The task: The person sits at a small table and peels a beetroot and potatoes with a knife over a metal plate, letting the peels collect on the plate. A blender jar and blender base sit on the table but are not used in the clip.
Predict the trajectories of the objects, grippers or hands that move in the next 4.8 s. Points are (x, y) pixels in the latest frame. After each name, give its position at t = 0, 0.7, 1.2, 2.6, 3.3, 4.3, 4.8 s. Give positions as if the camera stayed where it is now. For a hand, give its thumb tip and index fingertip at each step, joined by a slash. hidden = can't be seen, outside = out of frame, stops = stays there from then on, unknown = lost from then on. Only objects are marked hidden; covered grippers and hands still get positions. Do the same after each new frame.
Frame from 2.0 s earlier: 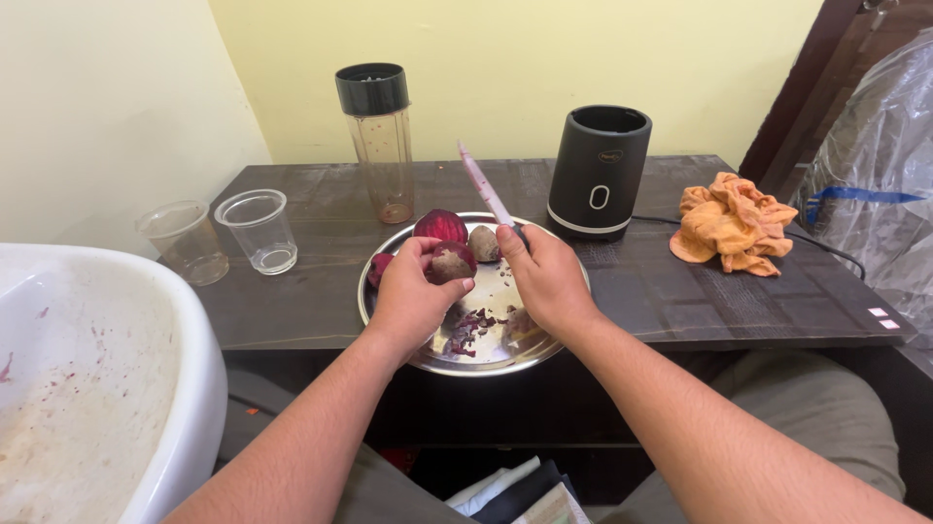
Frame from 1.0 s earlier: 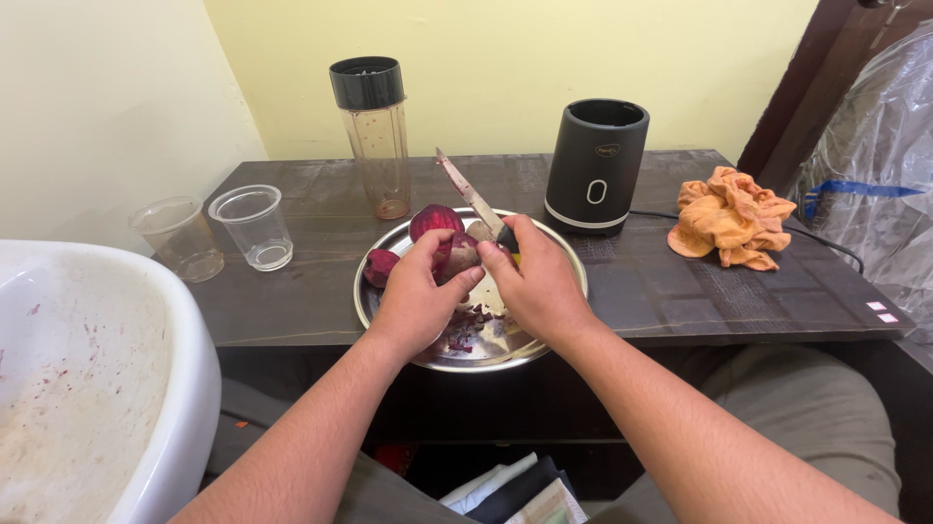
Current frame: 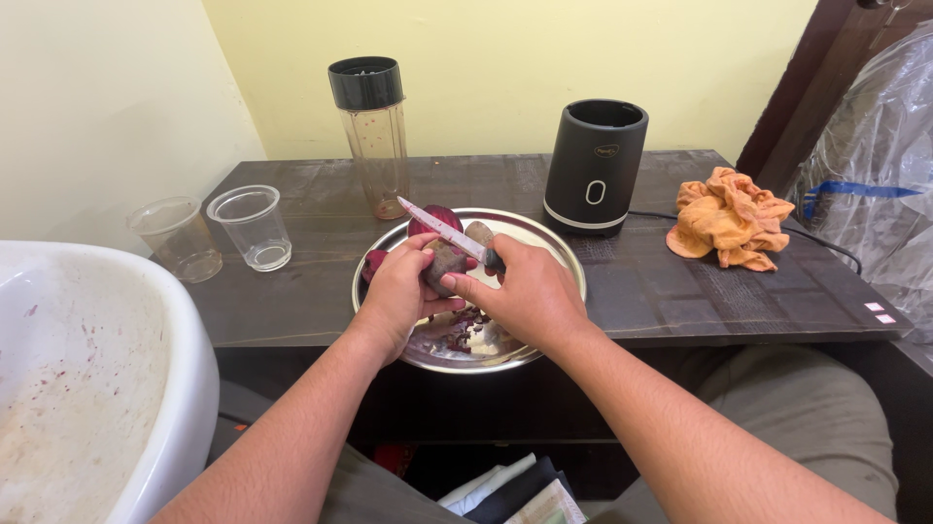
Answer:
small kitchen knife: (462, 242) (462, 242) (461, 243) (474, 223) (469, 221) (461, 240) (460, 243)
right hand: (445, 285)/(496, 278) (445, 285)/(494, 278) (444, 281)/(496, 282) (468, 250)/(495, 259) (488, 237)/(498, 257) (448, 294)/(494, 274) (449, 297)/(492, 275)

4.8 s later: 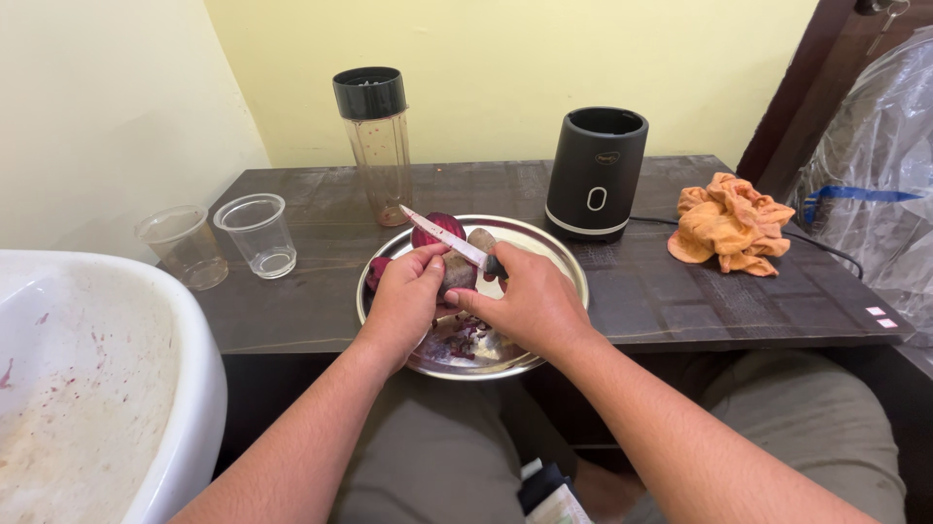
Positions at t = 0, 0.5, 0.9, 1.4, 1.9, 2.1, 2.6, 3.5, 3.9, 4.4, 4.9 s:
right hand: (453, 302)/(496, 280) (452, 300)/(499, 279) (453, 300)/(497, 277) (453, 303)/(498, 282) (451, 301)/(495, 278) (449, 298)/(499, 283) (450, 295)/(488, 273) (449, 290)/(483, 277) (465, 263)/(490, 284) (455, 286)/(496, 275) (454, 287)/(497, 283)

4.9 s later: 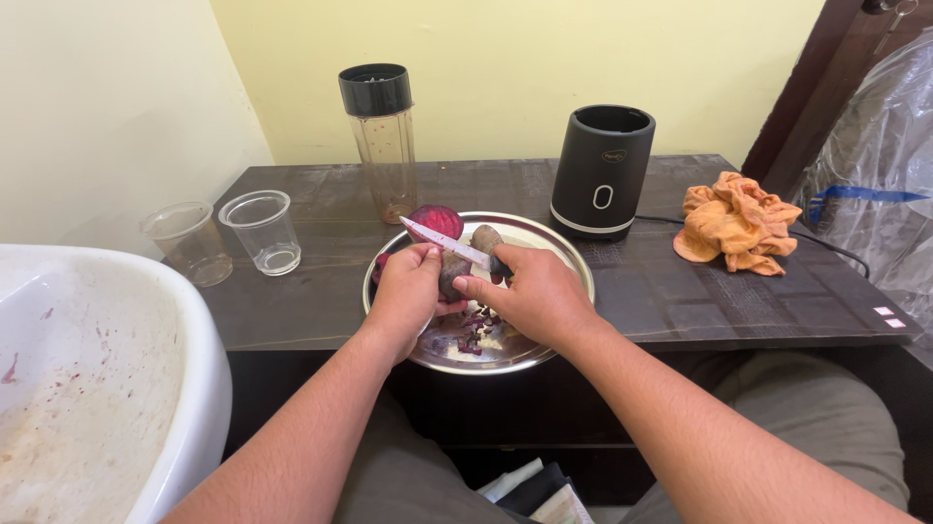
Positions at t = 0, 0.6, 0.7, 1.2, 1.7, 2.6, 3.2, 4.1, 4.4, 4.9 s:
left hand: (435, 247)/(458, 255) (433, 248)/(458, 258) (432, 249)/(457, 254) (430, 245)/(453, 248) (428, 247)/(445, 234) (434, 247)/(454, 244) (435, 246)/(455, 243) (433, 250)/(449, 245) (432, 251)/(452, 256) (431, 251)/(452, 256)
right hand: (457, 287)/(500, 283) (457, 281)/(498, 285) (458, 281)/(492, 283) (461, 278)/(494, 284) (471, 269)/(495, 278) (458, 283)/(500, 278) (461, 283)/(495, 265) (460, 283)/(490, 273) (460, 282)/(490, 275) (458, 281)/(499, 291)

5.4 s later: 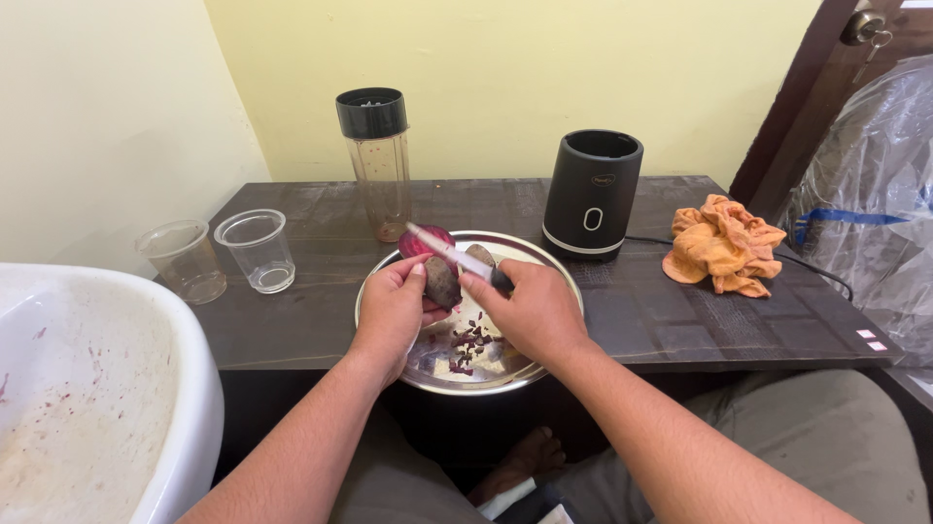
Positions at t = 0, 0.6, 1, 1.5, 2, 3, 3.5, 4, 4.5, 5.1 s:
small kitchen knife: (469, 263) (464, 265) (465, 267) (462, 265) (458, 267) (472, 249) (469, 238) (473, 240) (465, 254) (463, 258)
left hand: (418, 265)/(439, 258) (422, 263)/(446, 261) (424, 263)/(446, 262) (430, 265)/(446, 261) (428, 263)/(445, 264) (424, 266)/(429, 249) (457, 277)/(440, 249) (467, 281)/(459, 245) (450, 280)/(457, 255) (450, 284)/(458, 260)
right hand: (464, 280)/(505, 300) (452, 303)/(501, 301) (452, 300)/(501, 302) (452, 294)/(493, 301) (449, 294)/(492, 298) (466, 277)/(494, 276) (490, 254)/(499, 272) (473, 287)/(491, 266) (456, 297)/(495, 283) (455, 301)/(494, 288)

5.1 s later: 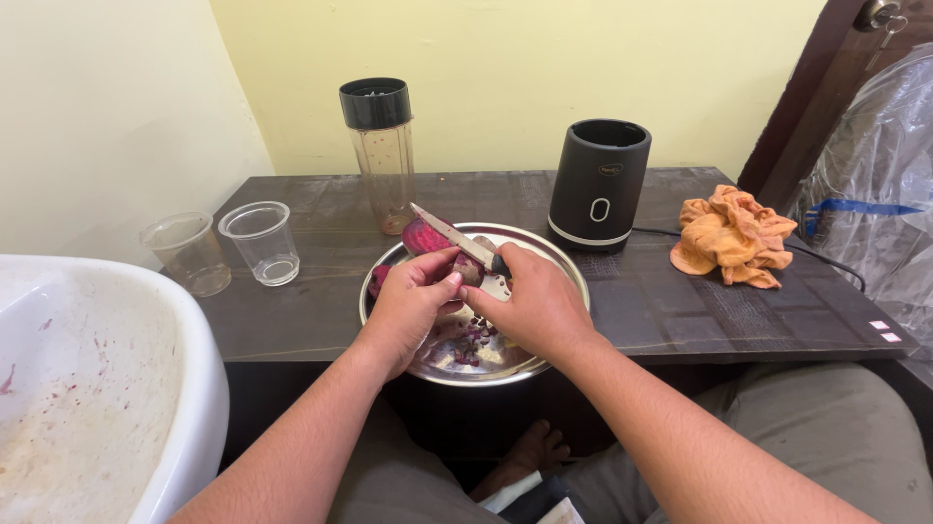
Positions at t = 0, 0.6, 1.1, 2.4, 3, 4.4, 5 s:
left hand: (457, 275)/(466, 252) (460, 273)/(468, 250) (461, 272)/(475, 254) (456, 272)/(474, 261) (455, 270)/(471, 258) (444, 261)/(465, 272) (445, 267)/(464, 277)

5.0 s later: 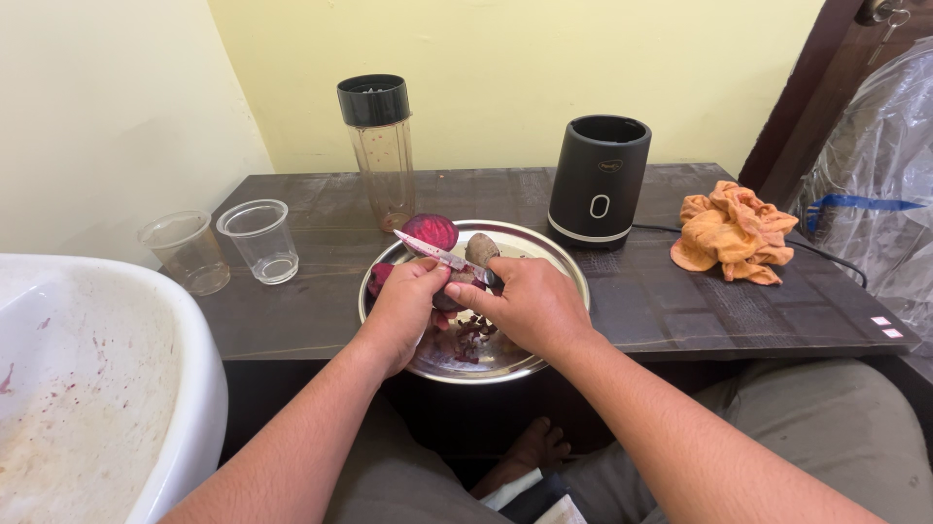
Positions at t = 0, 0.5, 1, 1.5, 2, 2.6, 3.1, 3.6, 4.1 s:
small kitchen knife: (461, 263) (457, 271) (478, 227) (473, 241) (470, 247) (465, 253) (462, 255) (460, 262) (474, 245)
partly peeled beetroot: (453, 288) (451, 290) (440, 266) (457, 270) (458, 273) (456, 279) (457, 282) (455, 280) (442, 271)
left hand: (444, 266)/(463, 276) (445, 272)/(464, 278) (426, 253)/(433, 231) (447, 260)/(455, 239) (451, 264)/(460, 241) (444, 264)/(457, 247) (440, 260)/(460, 257) (440, 261)/(456, 243) (422, 250)/(442, 237)
right hand: (450, 291)/(492, 295) (453, 293)/(497, 299) (469, 265)/(499, 264) (456, 297)/(505, 278) (457, 300)/(505, 284) (452, 300)/(498, 288) (448, 298)/(497, 286) (454, 293)/(496, 289) (478, 257)/(511, 281)

